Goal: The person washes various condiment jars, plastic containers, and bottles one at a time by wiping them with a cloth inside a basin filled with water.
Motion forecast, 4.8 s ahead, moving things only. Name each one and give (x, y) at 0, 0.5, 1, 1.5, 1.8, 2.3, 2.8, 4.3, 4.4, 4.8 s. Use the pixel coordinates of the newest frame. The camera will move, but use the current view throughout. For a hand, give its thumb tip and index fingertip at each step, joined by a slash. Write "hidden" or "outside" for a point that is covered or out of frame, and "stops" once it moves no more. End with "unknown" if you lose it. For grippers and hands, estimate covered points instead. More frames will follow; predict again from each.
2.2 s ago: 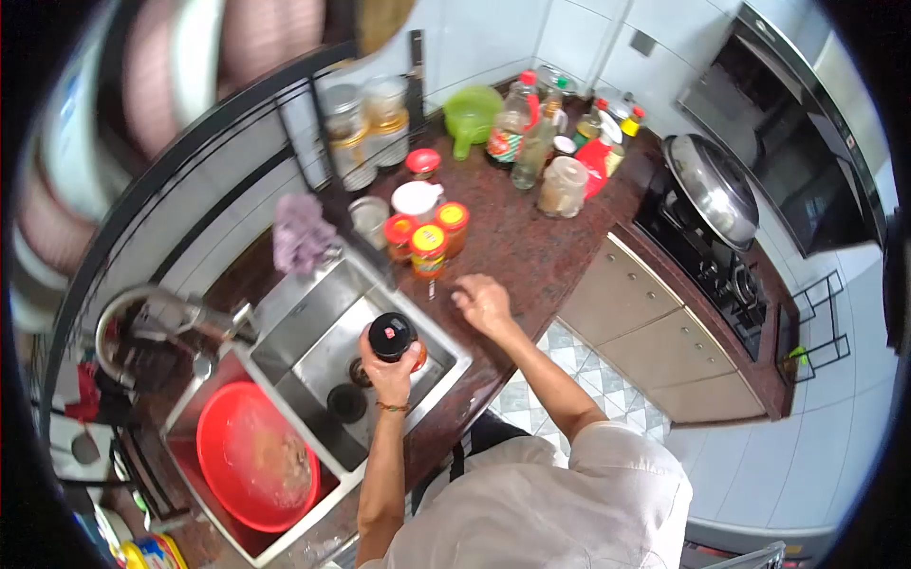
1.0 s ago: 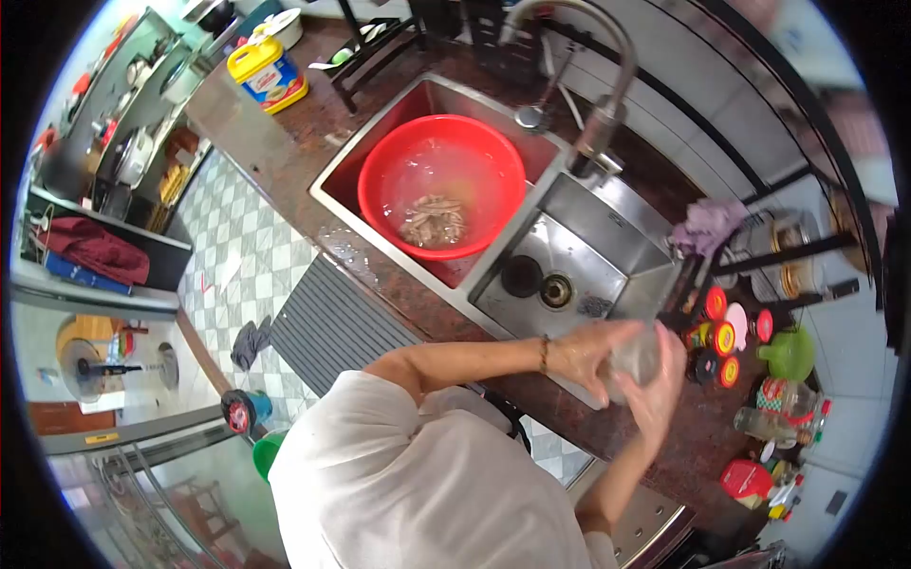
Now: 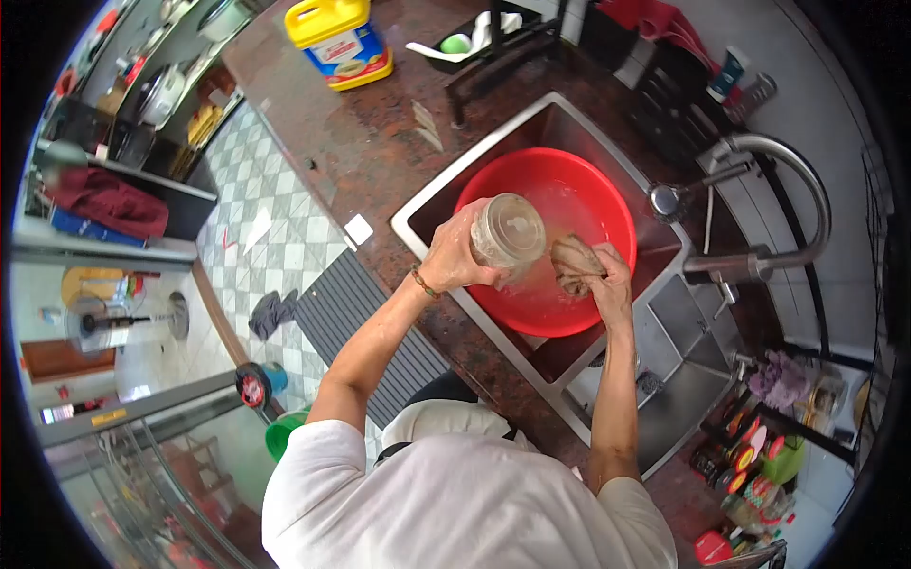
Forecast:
clear plastic container: (507, 238) (550, 264) (532, 261) (514, 249) (525, 249) (516, 261) (482, 240) (582, 279) (588, 289) (601, 313)
brown dishcloth: (575, 265) (563, 221) (558, 243) (560, 268) (538, 229) (535, 224) (544, 257) hidden hidden (573, 306)
left hand: (503, 271)/(499, 203) (529, 294)/(537, 229) (518, 292)/(523, 227) (501, 279)/(506, 218) (510, 277)/(517, 219) (498, 284)/(510, 226) (484, 240)/(471, 208) (564, 323)/(578, 233) (570, 329)/(588, 244) (591, 331)/(594, 272)
right hand: (582, 272)/(576, 260) (561, 229)/(557, 219) (557, 230)/(557, 220) (556, 253)/(554, 247) (534, 231)/(538, 217) (528, 234)/(521, 224) (536, 259)/(541, 252) (615, 290)/(611, 273) (605, 309)/(614, 294) (625, 374)/(633, 370)

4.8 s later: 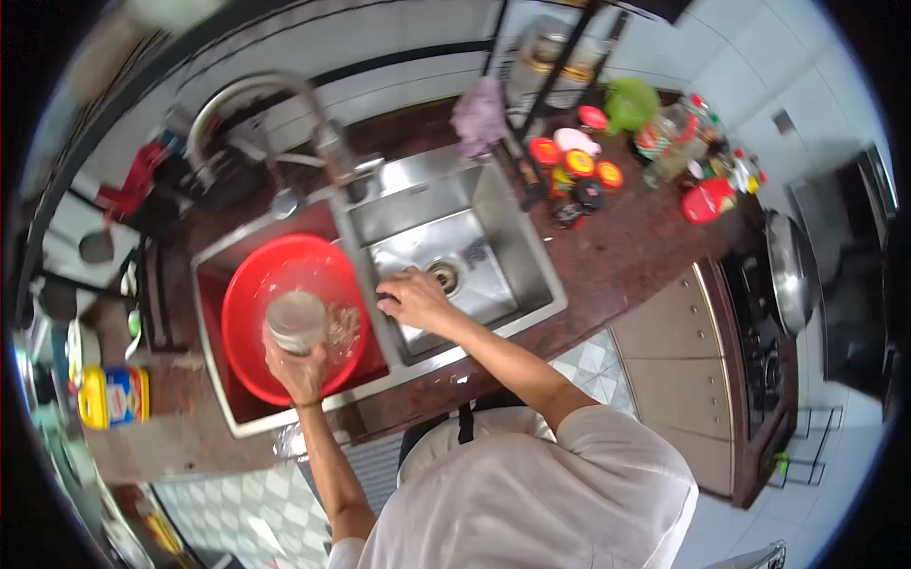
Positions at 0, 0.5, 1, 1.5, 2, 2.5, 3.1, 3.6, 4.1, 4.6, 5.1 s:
clear plastic container: (298, 324) (560, 235) (559, 206) (569, 203) stops
brown dishcloth: (342, 329) (342, 329) (342, 329) (342, 329) (342, 329) (322, 326) (302, 322) (232, 335) (232, 319) (225, 309) (236, 307)
glass bottle with gold cap: (673, 162) (673, 162) (673, 162) (673, 162) (670, 256) (270, 335) (249, 352) (291, 340) (285, 334) stops
left hand: (318, 335)/(269, 318) (575, 258)/(536, 217) (572, 227)/(536, 196) (561, 251)/(528, 220) (514, 312)/(512, 310) (289, 381)/(220, 348) (246, 369)/(237, 354) (293, 351)/(267, 335) (270, 342)/(267, 326) (264, 351)/(281, 327) (280, 342)/(263, 326)
right hand: (386, 305)/(389, 294) (659, 237)/(666, 231) (713, 197)/(724, 201) (689, 137)/(698, 137) (702, 221)/(704, 208) (230, 338)/(236, 325) (308, 330)/(303, 315) (246, 318)/(245, 311) (259, 323)/(255, 309) (243, 281)/(243, 282) (266, 305)/(264, 300)

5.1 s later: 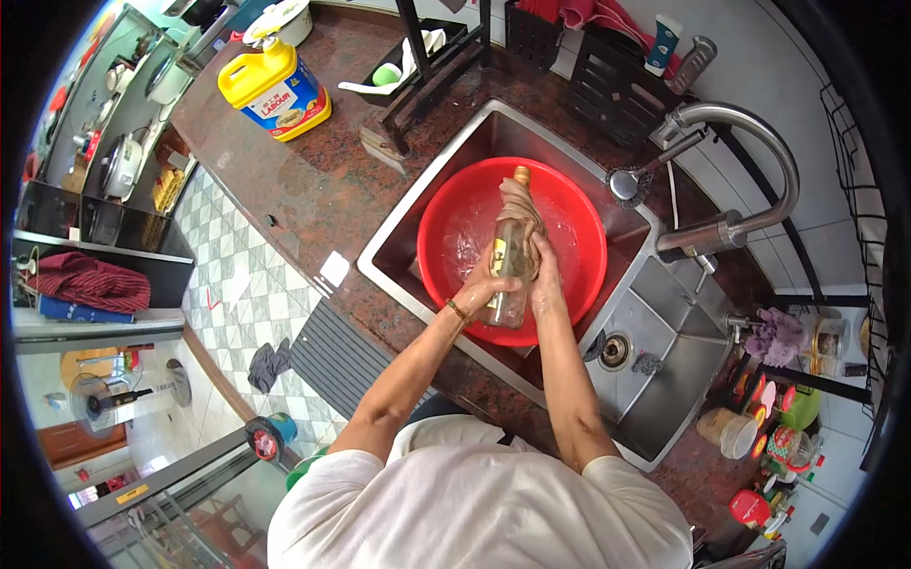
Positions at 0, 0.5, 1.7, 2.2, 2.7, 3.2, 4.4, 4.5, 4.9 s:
brown dishcloth: (521, 211) (540, 196) (521, 261) (545, 187) (544, 237) (528, 307) (563, 235) (561, 240) (542, 286)
glass bottle with gold cap: (511, 256) (507, 268) (501, 235) (510, 268) (512, 253) (510, 223) (542, 269) (547, 274) (558, 287)
left hand: (520, 284)/(505, 239) (517, 301)/(511, 243) (498, 220)/(512, 228) (516, 261)/(521, 245) (510, 237)/(517, 238) (517, 230)/(512, 210) (529, 310)/(529, 248) (534, 313)/(533, 248) (549, 323)/(546, 260)
right hand: (534, 235)/(529, 222) (552, 175)/(538, 172) (520, 265)/(520, 251) (550, 166)/(547, 172) (550, 232)/(542, 233) (531, 297)/(536, 295) (572, 216)/(564, 224) (560, 228)/(552, 231) (593, 281)/(584, 273)

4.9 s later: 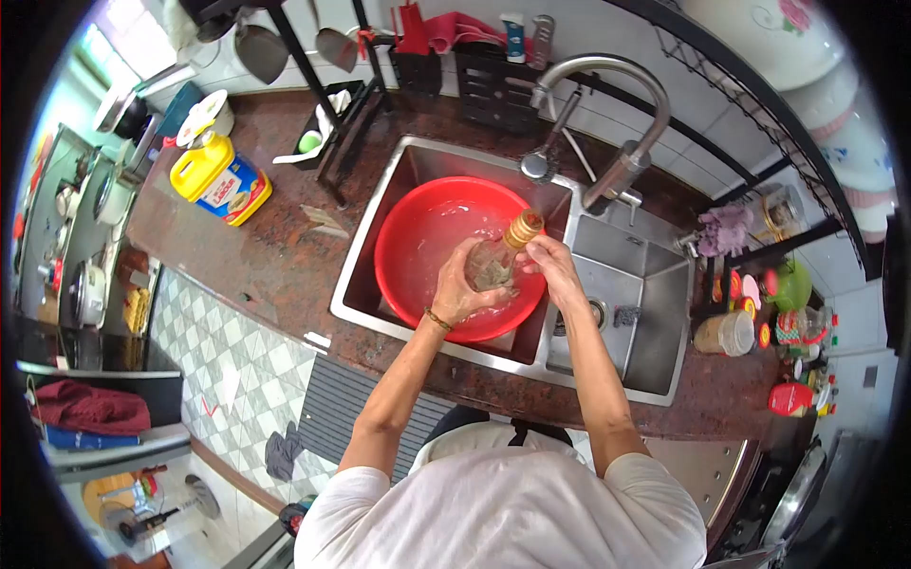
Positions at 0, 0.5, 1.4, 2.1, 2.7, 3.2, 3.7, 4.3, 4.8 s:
brown dishcloth: (491, 273) (491, 273) (491, 273) (491, 273) (487, 256) (451, 234) (464, 247) (474, 269) (454, 242)
glass bottle with gold cap: (498, 259) (648, 323) (716, 346) (486, 273) (438, 237) (431, 240) (428, 247) (424, 252) (432, 240)
left hand: (504, 292)/(480, 241) (585, 322)/(574, 270) (659, 322)/(652, 306) (502, 268)/(492, 260) (465, 245)/(460, 243) (461, 235)/(457, 232) (454, 253)/(447, 256) (448, 262)/(441, 261) (454, 244)/(447, 248)
right hand: (527, 245)/(519, 243) (618, 308)/(619, 276) (658, 327)/(665, 303) (502, 232)/(497, 233) (495, 241)/(492, 229) (442, 226)/(447, 223) (450, 244)/(454, 247) (469, 272)/(468, 254) (450, 250)/(446, 240)

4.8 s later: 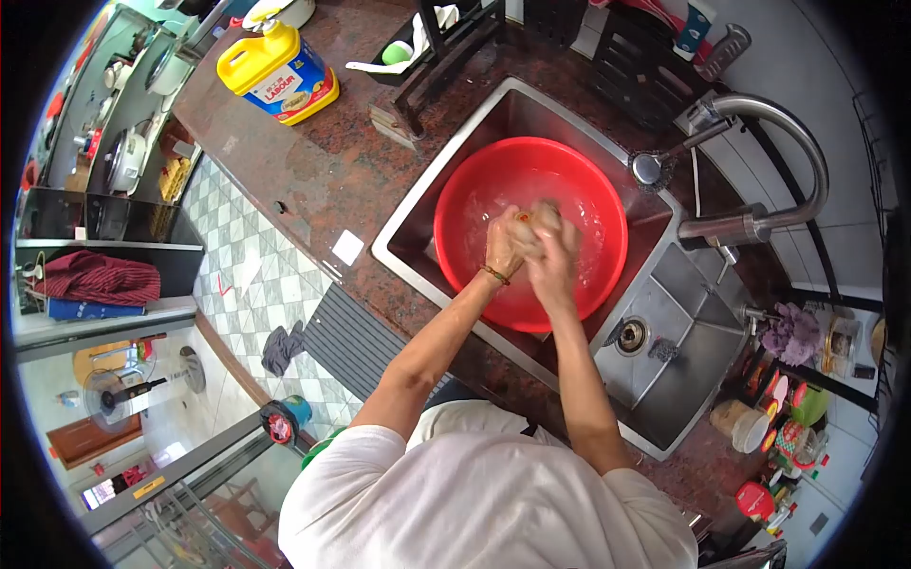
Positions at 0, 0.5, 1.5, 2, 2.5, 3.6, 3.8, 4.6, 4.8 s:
brown dishcloth: (538, 230) (512, 220) (534, 277) (559, 277) stops
glass bottle with gold cap: (520, 232) (496, 227) (507, 236) (592, 276) (730, 485) (790, 441) (790, 441) (790, 441) hidden
soy sauce bottle with red cap and handle: (800, 447) (800, 447) (800, 447) (800, 447) (800, 447) (799, 449) (790, 459) (715, 474) (659, 373)
left hand: (534, 224)/(524, 225) (501, 235)/(506, 206) (535, 234)/(521, 234) (644, 304)/(640, 307) (745, 515)/(745, 512) (800, 478)/(819, 454) (772, 496)/(785, 489) (700, 512)/(700, 504) (657, 415)/(655, 402)
right hand: (530, 239)/(530, 226) (510, 194)/(502, 200) (535, 275)/(542, 269) (639, 363)/(645, 352) (741, 483)/(741, 481) (802, 453)/(798, 455) (794, 466)/(789, 465) (701, 500)/(701, 486) (637, 409)/(650, 403)

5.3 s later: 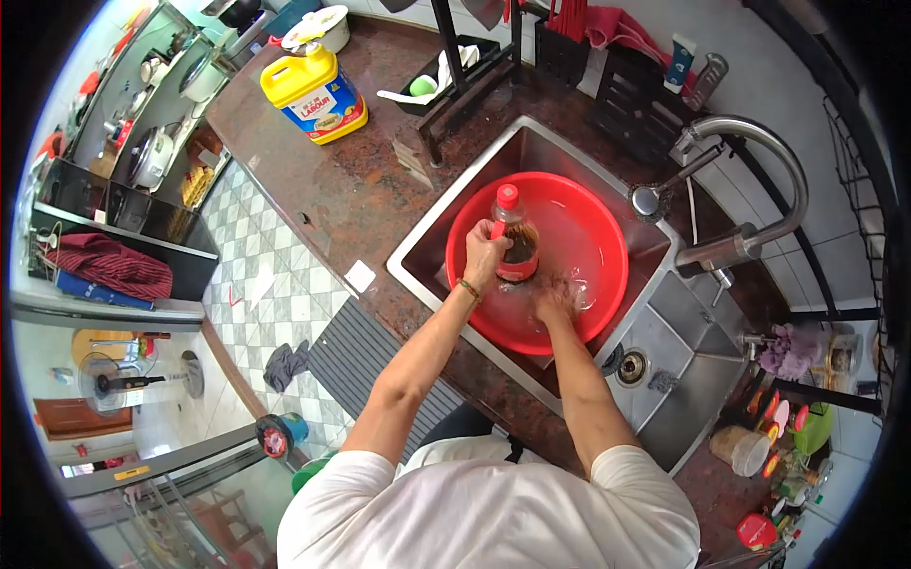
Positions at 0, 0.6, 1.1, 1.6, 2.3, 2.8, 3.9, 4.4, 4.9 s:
brown dishcloth: (552, 297) (541, 253) (528, 250) (550, 283) (548, 279) (551, 264) (539, 305) (546, 254) (549, 262)
soy sauce bottle with red cap and handle: (514, 239) (520, 246) (510, 266) (517, 272) (516, 280) (532, 271) (541, 245) (518, 234) (525, 235)
left hand: (508, 243)/(501, 233) (512, 263)/(521, 231) (510, 252)/(509, 245) (503, 257)/(497, 256) (498, 279)/(503, 256) (541, 290)/(515, 251) (550, 238)/(546, 211) (543, 247)/(540, 244) (524, 250)/(521, 250)
right hand: (544, 291)/(547, 281) (544, 217)/(541, 218) (521, 235)/(516, 234) (561, 258)/(556, 257) (539, 266)/(544, 268) (556, 259)/(559, 257) (552, 278)/(555, 283) (550, 242)/(548, 245) (558, 245)/(554, 236)

